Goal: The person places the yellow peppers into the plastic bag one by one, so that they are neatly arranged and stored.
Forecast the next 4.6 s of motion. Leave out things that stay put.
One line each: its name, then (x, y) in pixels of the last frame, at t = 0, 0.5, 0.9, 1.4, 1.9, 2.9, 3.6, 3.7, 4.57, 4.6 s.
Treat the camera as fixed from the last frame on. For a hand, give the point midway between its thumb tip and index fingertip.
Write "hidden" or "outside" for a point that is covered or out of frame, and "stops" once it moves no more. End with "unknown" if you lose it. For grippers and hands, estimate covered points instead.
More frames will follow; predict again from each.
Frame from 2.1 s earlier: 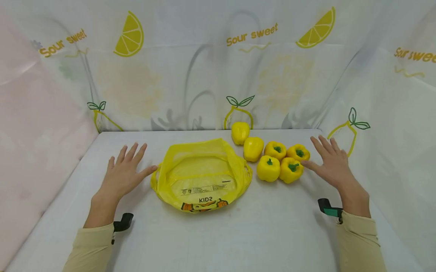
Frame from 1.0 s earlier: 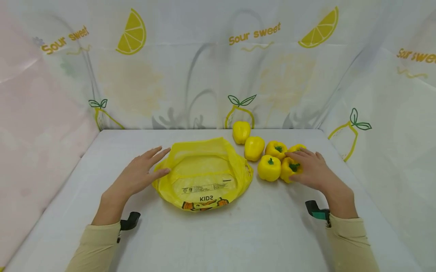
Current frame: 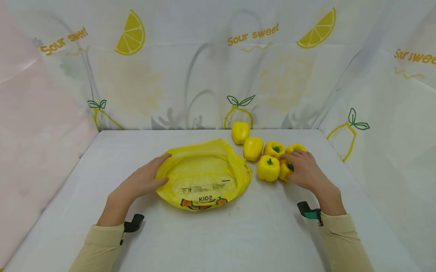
yellow bell pepper: (286, 171) (287, 167) (290, 160) (282, 154) (259, 150) (216, 163) (195, 165) (192, 165) (187, 165) (187, 165)
right hand: (281, 167) (283, 166) (285, 159) (278, 153) (255, 151) (210, 162) (189, 163) (186, 163) (182, 166) (182, 166)

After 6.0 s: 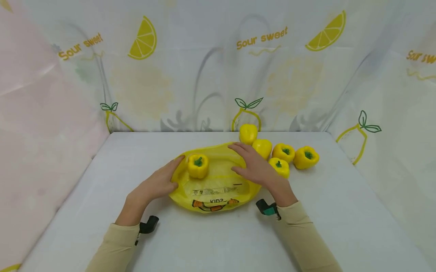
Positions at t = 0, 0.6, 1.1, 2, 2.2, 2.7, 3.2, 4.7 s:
yellow bell pepper: (279, 168) (279, 168) (279, 168) (274, 168) (274, 165) (268, 159) (254, 155) (219, 165)
right hand: (226, 158) (254, 154) (268, 162) (270, 165) (270, 163) (264, 156) (250, 154) (217, 163)

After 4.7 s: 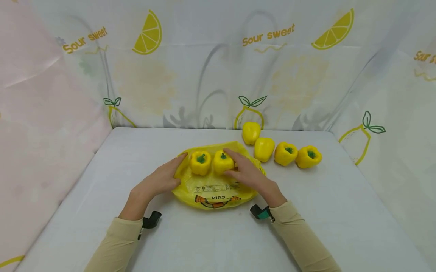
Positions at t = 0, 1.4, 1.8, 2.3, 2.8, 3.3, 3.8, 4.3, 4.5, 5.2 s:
yellow bell pepper: (285, 154) (285, 154) (285, 154) (285, 154) (285, 154) (285, 155) (280, 157) (280, 157) (281, 155) (264, 149)
right hand: (220, 161) (232, 152) (246, 146) (264, 141) (277, 145) (278, 151) (275, 153) (276, 154) (276, 151) (260, 147)

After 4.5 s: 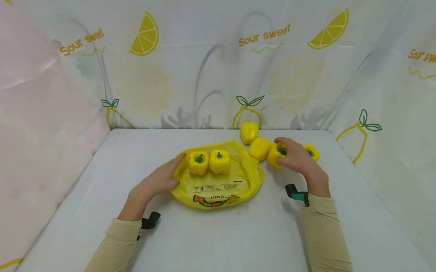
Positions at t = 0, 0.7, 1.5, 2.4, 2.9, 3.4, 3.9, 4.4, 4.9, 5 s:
yellow bell pepper: (277, 154) (261, 148) (240, 158) (233, 160) stops
right hand: (274, 151) (257, 146) (235, 156) (228, 159) (228, 158) (244, 145) (262, 141) (259, 144) stops

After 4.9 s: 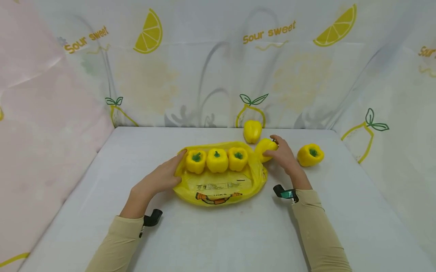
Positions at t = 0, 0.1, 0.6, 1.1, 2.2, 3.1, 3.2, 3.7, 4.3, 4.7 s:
yellow bell pepper: (266, 150) (267, 149) (267, 142) (263, 139) (218, 165) (202, 181) (200, 180) (195, 178) stops
right hand: (265, 144) (265, 144) (265, 138) (259, 137) (213, 166) (196, 182) (196, 182) (193, 182) (191, 181) (197, 178)

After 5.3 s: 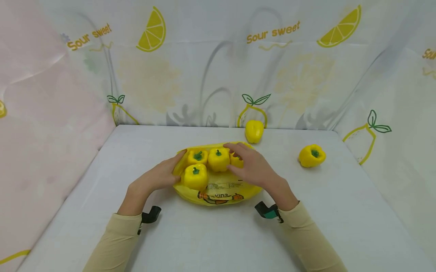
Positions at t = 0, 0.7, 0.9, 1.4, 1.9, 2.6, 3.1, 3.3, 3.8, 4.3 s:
yellow bell pepper: (312, 156) (312, 156) (312, 156) (312, 156) (312, 156) (309, 156) (298, 149) (296, 147) (287, 145) (265, 152)
right hand: (222, 158) (252, 142) (263, 140) (290, 138) (303, 145) (305, 150) (295, 143) (292, 142) (282, 140) (258, 149)

